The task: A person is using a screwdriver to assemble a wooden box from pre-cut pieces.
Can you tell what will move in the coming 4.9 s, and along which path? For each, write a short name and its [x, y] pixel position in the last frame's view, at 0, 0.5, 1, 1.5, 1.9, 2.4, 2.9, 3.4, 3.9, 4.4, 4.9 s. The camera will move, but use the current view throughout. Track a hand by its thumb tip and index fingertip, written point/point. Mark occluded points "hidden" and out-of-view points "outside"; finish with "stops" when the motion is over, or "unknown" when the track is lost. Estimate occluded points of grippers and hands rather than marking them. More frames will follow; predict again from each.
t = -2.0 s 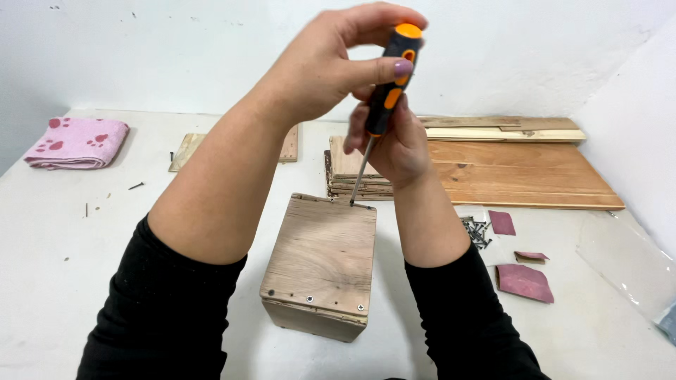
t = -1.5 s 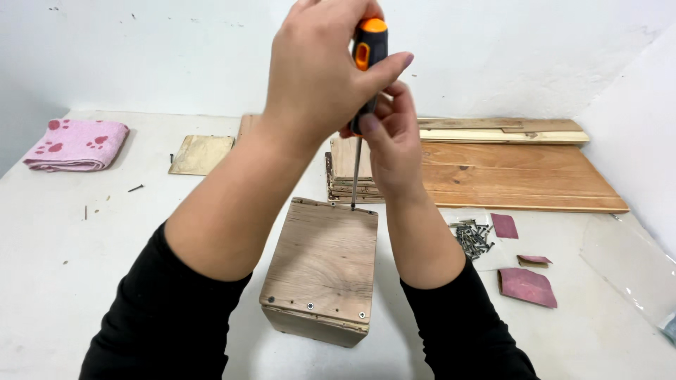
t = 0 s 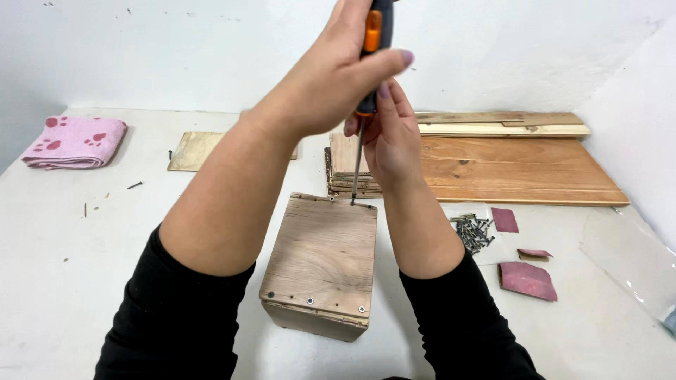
black and orange screwdriver: [367, 101] [425, 110] [410, 122] [393, 122] [408, 122] [395, 118] [405, 120] [411, 100] [267, 250] [269, 257] [269, 256]
left hand: [407, 53]/[402, 2] [460, 83]/[467, 20] [440, 104]/[439, 63] [441, 78]/[429, 63] [428, 87]/[429, 29] [454, 100]/[439, 18] [422, 105]/[435, 42] [445, 92]/[432, 28] [336, 256]/[346, 232] [333, 265]/[346, 238] [332, 264]/[346, 239]
right hand: [382, 87]/[365, 75] [427, 112]/[409, 95] [407, 128]/[397, 106] [398, 128]/[381, 110] [425, 117]/[394, 114] [395, 123]/[403, 95] [425, 120]/[403, 89] [401, 138]/[398, 110] [371, 207]/[387, 211] [376, 211]/[369, 206] [379, 209]/[374, 208]

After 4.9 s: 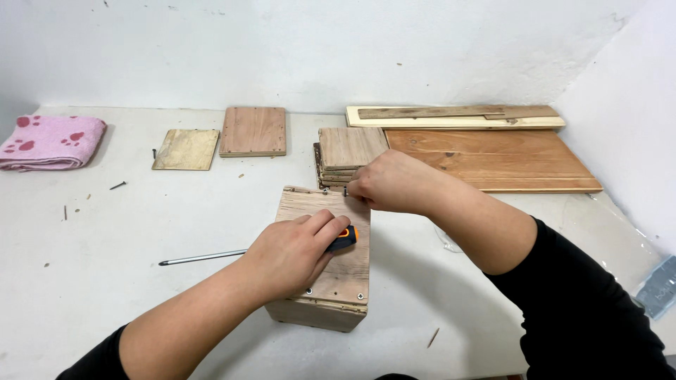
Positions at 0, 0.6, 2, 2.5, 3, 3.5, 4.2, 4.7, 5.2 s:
black and orange screwdriver: [266, 248] [265, 248] [267, 249] [265, 249] [266, 249] [265, 248] [275, 266] stops
dark screw: [345, 191] [345, 191] [345, 191] [345, 189] [346, 188] [456, 196] hidden hidden hidden
right hand: [372, 199]/[368, 198] [374, 199]/[359, 191] [364, 191]/[369, 182] [342, 186]/[359, 188] [352, 185]/[349, 191] [453, 200]/[452, 197] [322, 187]/[337, 190] [325, 185]/[342, 189] [314, 188]/[340, 186]

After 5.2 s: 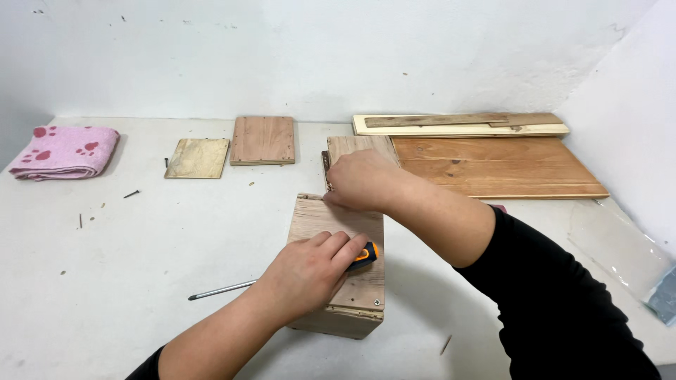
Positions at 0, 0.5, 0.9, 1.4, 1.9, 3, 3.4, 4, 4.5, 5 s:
black and orange screwdriver: [289, 273] [288, 274] [287, 270] [354, 183] [347, 218] [328, 231] [320, 212] [324, 216] [277, 223] [272, 234]
silver-headed screw: [331, 192] [331, 193] [470, 213] hidden hidden hidden hidden hidden hidden hidden
left hand: [344, 266]/[360, 241] [343, 266]/[359, 240] [344, 267]/[360, 237] [429, 172]/[368, 114] [391, 220]/[356, 163] [350, 192]/[358, 134] [357, 174]/[343, 111] [341, 195]/[336, 108] [296, 199]/[283, 120] [275, 194]/[283, 132]
right hand: [326, 197]/[351, 194] [341, 187]/[338, 195] [467, 213]/[468, 211] [365, 291]/[349, 233] [331, 261]/[324, 283] [353, 214]/[303, 213] [329, 236]/[324, 155] [335, 214]/[321, 164] [293, 219]/[260, 171] [292, 219]/[246, 239]

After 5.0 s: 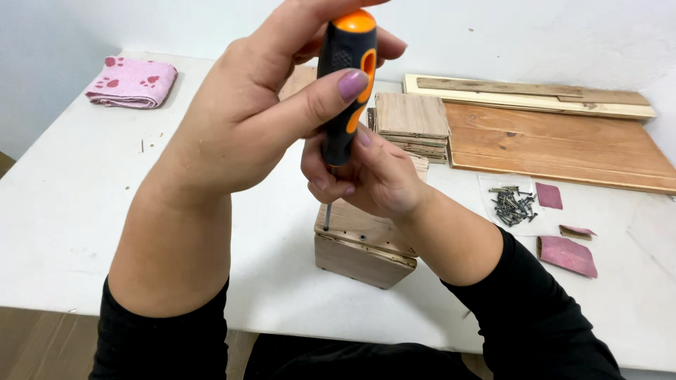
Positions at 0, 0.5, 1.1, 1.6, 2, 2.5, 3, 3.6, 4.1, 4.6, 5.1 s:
black and orange screwdriver: [339, 135] [329, 138] [326, 132] [337, 133] [319, 119] [332, 128] [315, 122] [314, 116] [331, 122] [331, 109] [300, 183]
left hand: [357, 77]/[376, 7] [398, 85]/[335, 29] [327, 74]/[354, 2] [338, 77]/[368, 3] [342, 51]/outside [339, 89]/outside [350, 53]/[310, 16] [327, 55]/outside [355, 71]/[356, 18] [344, 45]/[336, 7] [314, 177]/[324, 170]
right hand: [355, 131]/[307, 148] [309, 126]/[318, 120] [350, 110]/[324, 158] [356, 133]/[330, 175] [329, 122]/[303, 94] [349, 138]/[311, 144] [332, 120]/[290, 99] [327, 138]/[312, 104] [345, 134]/[313, 152] [356, 123]/[341, 84] [323, 217]/[350, 226]

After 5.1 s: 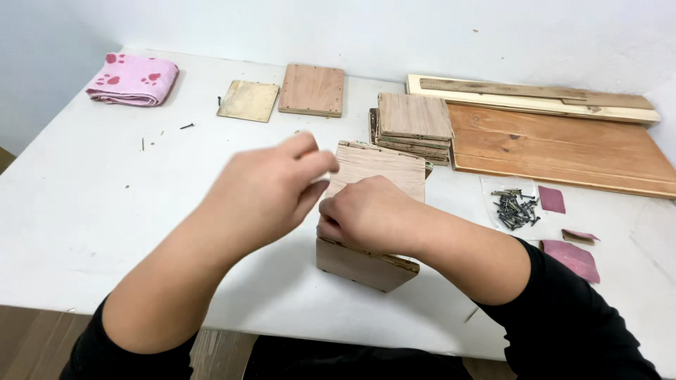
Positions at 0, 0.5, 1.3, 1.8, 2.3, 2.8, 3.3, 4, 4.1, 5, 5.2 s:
black and orange screwdriver: [305, 187] [288, 224] [298, 208] [291, 217] [301, 170] [347, 172] [369, 188] [382, 164] [380, 162] [355, 179] [358, 175]
plywood panel with screw holes: [377, 195] [377, 195] [399, 191] [358, 202] [415, 125] [452, 131] [501, 138] [501, 123] [503, 122] [471, 129] [465, 127]
dark screw: [326, 224] [360, 198] hidden hidden hidden hidden hidden hidden hidden hidden hidden
silver-headed screw: [368, 240] [368, 240] [368, 240] [371, 224] [374, 206] [404, 207] [437, 210] [526, 215] [516, 206] hidden hidden
silver-headed screw: [417, 249] [417, 249] hidden hidden [431, 213] hidden hidden [518, 186] [524, 189] [482, 209] [514, 198]
left hand: [319, 181]/[329, 174] [309, 225]/[326, 217] [323, 224]/[337, 215] [332, 212]/[318, 187] [350, 157]/[343, 153] [391, 163]/[371, 172] [433, 176]/[404, 176] [425, 156]/[408, 159] [423, 152]/[404, 160] [401, 157]/[389, 160] [400, 161]/[384, 167]
right hand: [327, 220]/[354, 230] [369, 199]/[365, 193] [384, 256]/[383, 231] [384, 225]/[382, 204] [433, 164]/[481, 116] [402, 204]/[406, 203] [435, 208]/[436, 206] [520, 219]/[521, 215] [510, 211]/[514, 204] [480, 206]/[467, 192] [472, 215]/[486, 175]

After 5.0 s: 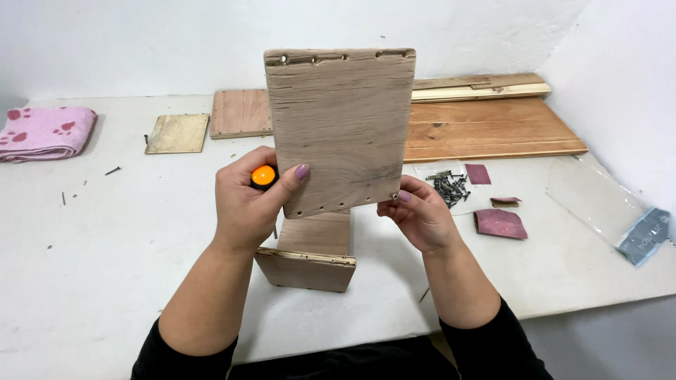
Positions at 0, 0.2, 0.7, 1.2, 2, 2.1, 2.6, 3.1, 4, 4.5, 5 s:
black and orange screwdriver: [267, 192] [271, 188] [315, 202] [289, 182] [144, 234] [144, 236] [290, 163] [521, 193] [507, 187] [469, 72] [357, 67]
plywood box frame: [314, 234] [314, 234] [314, 234] [314, 234] [314, 234] [314, 234] [314, 234] [323, 206] [314, 213] [282, 222] [268, 220]
plywood panel with screw holes: [339, 129] [339, 129] [387, 151] [346, 117] [213, 215] [214, 219] [188, 201] stops
silver-headed screw: [393, 196] [386, 183] [403, 198] [431, 199] hidden hidden hidden hidden hidden hidden hidden
left hand: [306, 163]/[297, 168] [308, 167]/[296, 176] [352, 186]/[333, 189] [323, 162]/[303, 164] [189, 210]/[178, 215] [182, 221]/[166, 231] [345, 141]/[326, 152] [293, 199]/[273, 203] [258, 188]/[269, 192] [241, 191]/[201, 145] [337, 243]/[333, 219]
right hand: [401, 194]/[388, 184] [391, 204]/[398, 165] [404, 195]/[403, 205] [428, 199]/[430, 202] [415, 205]/[415, 202] [415, 204]/[415, 200] [300, 191]/[300, 138] [494, 194]/[492, 189] [515, 179]/[498, 181] [486, 74]/[448, 64] [372, 52]/[334, 64]

